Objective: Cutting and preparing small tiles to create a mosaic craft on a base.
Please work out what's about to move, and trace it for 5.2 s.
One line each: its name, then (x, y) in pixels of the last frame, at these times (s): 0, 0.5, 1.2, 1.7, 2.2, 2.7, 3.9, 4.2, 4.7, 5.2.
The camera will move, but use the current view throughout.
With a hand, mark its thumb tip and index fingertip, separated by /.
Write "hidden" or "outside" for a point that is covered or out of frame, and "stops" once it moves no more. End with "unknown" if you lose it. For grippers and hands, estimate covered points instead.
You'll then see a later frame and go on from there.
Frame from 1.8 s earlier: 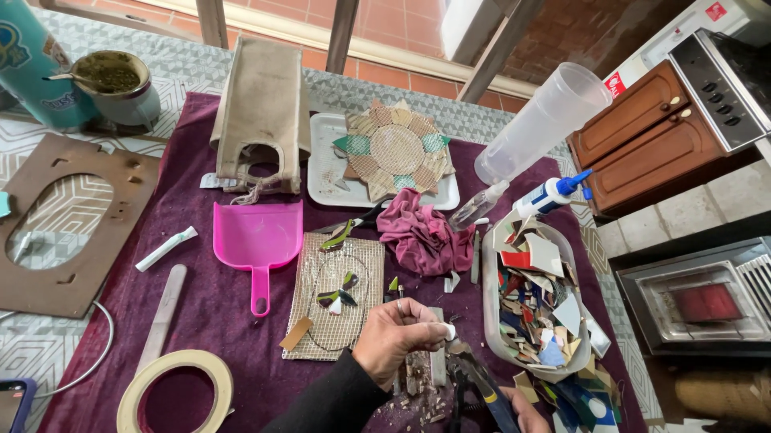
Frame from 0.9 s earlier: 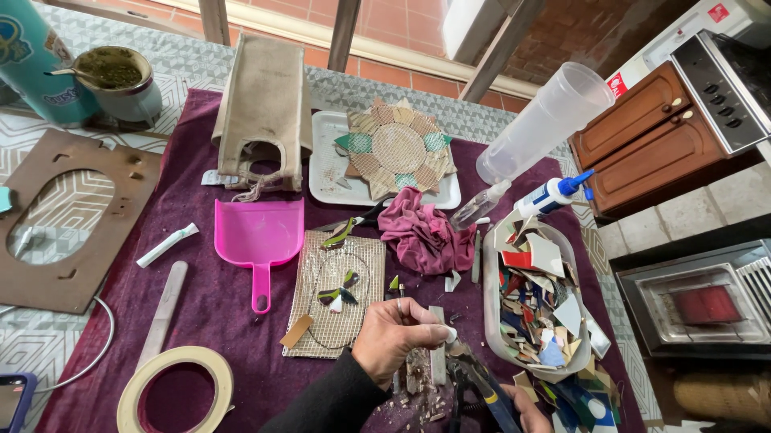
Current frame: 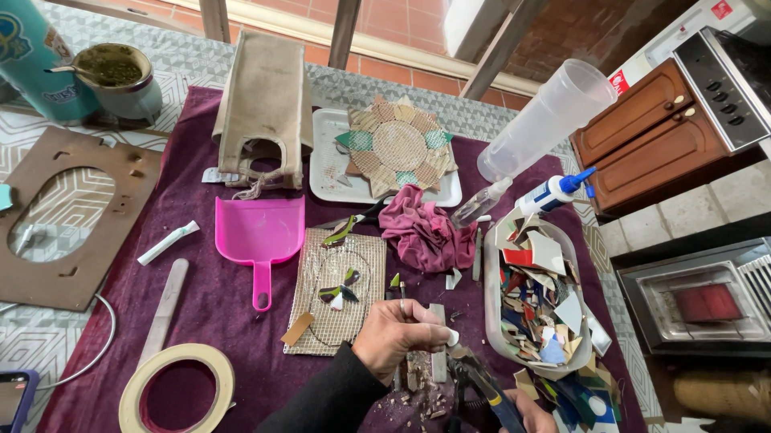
right hand: (499, 417)/(497, 396) (495, 417)/(490, 392) (490, 413)/(487, 387) (493, 410)/(484, 384) (494, 407)/(488, 385) (501, 414)/(489, 385) (504, 399)/(491, 385) (501, 404)/(490, 386) (498, 410)/(491, 393) (504, 408)/(495, 388)

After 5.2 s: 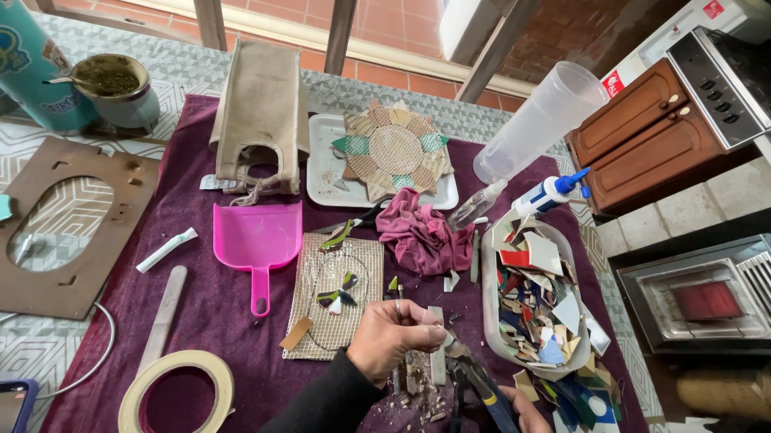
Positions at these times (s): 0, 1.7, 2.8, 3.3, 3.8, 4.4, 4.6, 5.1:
small white tile piece: (446, 339) (445, 340) (446, 339) (446, 341) (435, 319) (436, 303) (441, 308) (462, 335)
blue-handled tile nippers: (482, 387) (485, 388) (485, 388) (485, 389) (553, 357) (571, 350) stops
gray rectangular sanding stone: (437, 363) (437, 363) (437, 363) (437, 363) (437, 363) (437, 363) (446, 342) (528, 354)
left hand: (438, 333)/(434, 326) (434, 328)/(432, 326) (441, 332)/(440, 323) (439, 332)/(437, 329) (432, 324)/(436, 307) (431, 310)/(432, 302) (438, 315)/(437, 306) (453, 341)/(449, 323)
right hand: (503, 407)/(495, 387) (528, 413)/(502, 389) (514, 396)/(498, 386) (516, 405)/(497, 391) (531, 393)/(579, 369) (467, 368)/(485, 347) (433, 356)/(450, 332) (516, 382)/(535, 346)

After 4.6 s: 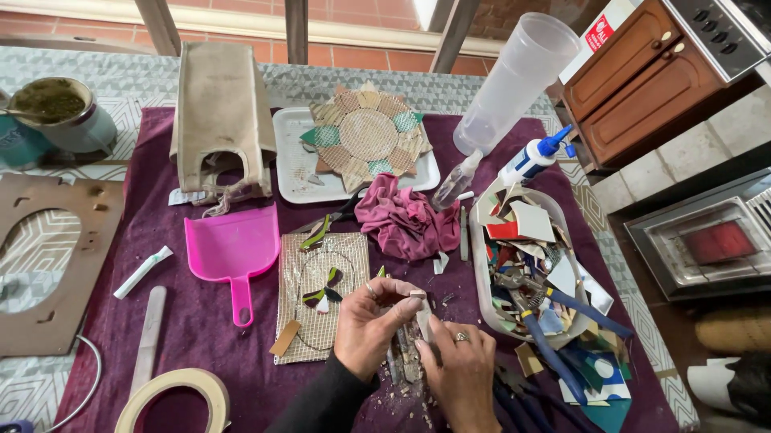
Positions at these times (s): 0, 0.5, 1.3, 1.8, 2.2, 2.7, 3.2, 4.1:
small white tile piece: (417, 296) (440, 320) (446, 341) (448, 342) (450, 347) (447, 344) (449, 350) (454, 354)
gray rectangular sanding stone: (426, 330) (503, 332) (488, 353) (470, 355) (476, 361) (465, 353) (465, 355) (477, 359)
left hand: (414, 304)/(413, 294) (432, 328)/(427, 310) (444, 348)/(420, 292) (448, 352)/(424, 292) (447, 351)/(422, 288) (446, 352)/(425, 288) (452, 360)/(429, 292) (451, 361)/(428, 290)
right hand: (421, 343)/(435, 317) (502, 359)/(518, 319) (488, 375)/(494, 346) (477, 376)/(480, 347) (479, 376)/(484, 348) (471, 369)/(473, 341) (474, 376)/(479, 345) (481, 373)/(484, 345)

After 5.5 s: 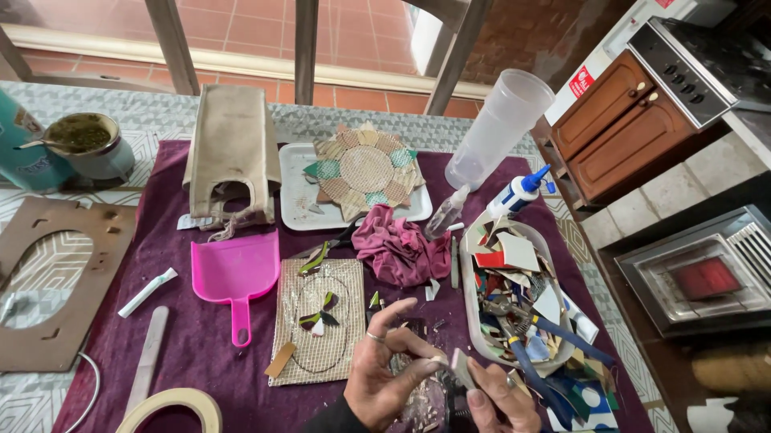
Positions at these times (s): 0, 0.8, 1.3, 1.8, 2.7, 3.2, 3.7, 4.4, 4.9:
gray rectangular sanding stone: (464, 370) (459, 363) (463, 361) (467, 365) (442, 361) (441, 363) (448, 356) (467, 353) (442, 351)
left hand: (435, 365)/(412, 299) (429, 359)/(403, 292) (434, 363)/(409, 297) (431, 354)/(420, 306) (440, 368)/(438, 358) (439, 368)/(436, 360) (436, 363)/(434, 357) (433, 358)/(423, 353) (430, 361)/(416, 362)
right hand: (468, 382)/(470, 356) (469, 383)/(469, 358) (471, 381)/(473, 354) (479, 384)/(481, 356) (455, 382)/(456, 351) (454, 380)/(452, 352) (458, 378)/(456, 350) (478, 374)/(482, 347) (449, 375)/(454, 350)

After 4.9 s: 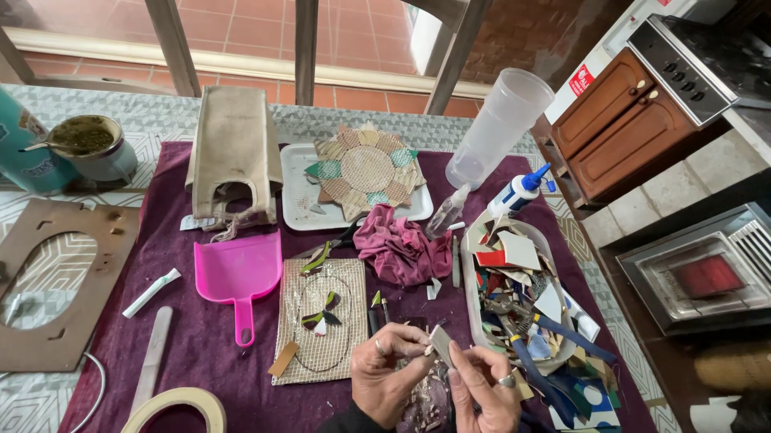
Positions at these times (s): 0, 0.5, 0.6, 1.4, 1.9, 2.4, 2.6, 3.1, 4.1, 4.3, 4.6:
left hand: (431, 357)/(417, 359) (428, 354)/(419, 356) (428, 356)/(418, 360) (430, 346)/(429, 344) (427, 341)/(426, 341) (433, 351)/(431, 349) (425, 342)/(425, 340) (430, 347)/(428, 345) (432, 347)/(431, 344) (440, 358)/(438, 354) (431, 350)/(431, 348)

